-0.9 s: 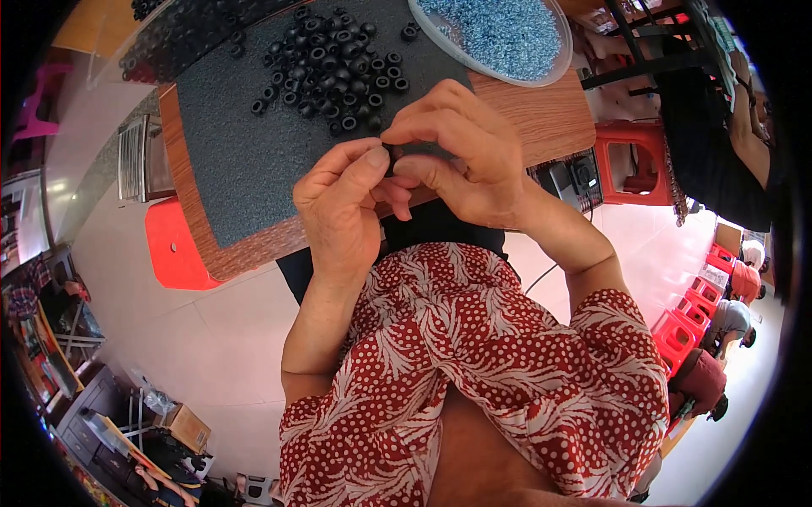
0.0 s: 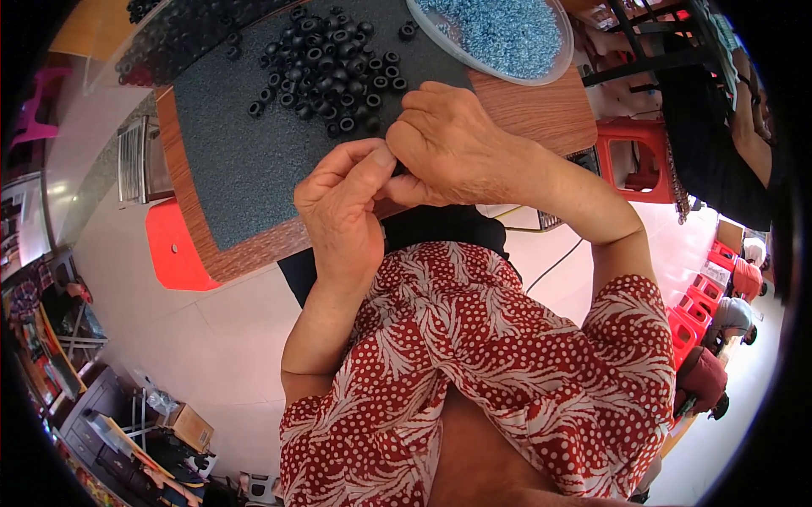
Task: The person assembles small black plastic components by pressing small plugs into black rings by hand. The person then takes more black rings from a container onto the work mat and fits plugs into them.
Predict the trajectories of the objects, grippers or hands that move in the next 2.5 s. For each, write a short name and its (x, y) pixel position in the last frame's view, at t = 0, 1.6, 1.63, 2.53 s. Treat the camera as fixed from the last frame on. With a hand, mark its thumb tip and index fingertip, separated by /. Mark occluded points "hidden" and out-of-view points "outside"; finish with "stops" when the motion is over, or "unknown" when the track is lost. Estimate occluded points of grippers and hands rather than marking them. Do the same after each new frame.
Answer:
small black plastic ring with plug: (397, 165) (386, 159) (386, 159) (378, 149)
left hand: (375, 153)/(389, 142) (367, 149)/(378, 138) (368, 151)/(379, 140) (357, 140)/(381, 136)
right hand: (404, 174)/(428, 154) (387, 185)/(407, 152) (388, 184)/(407, 151) (404, 160)/(393, 125)

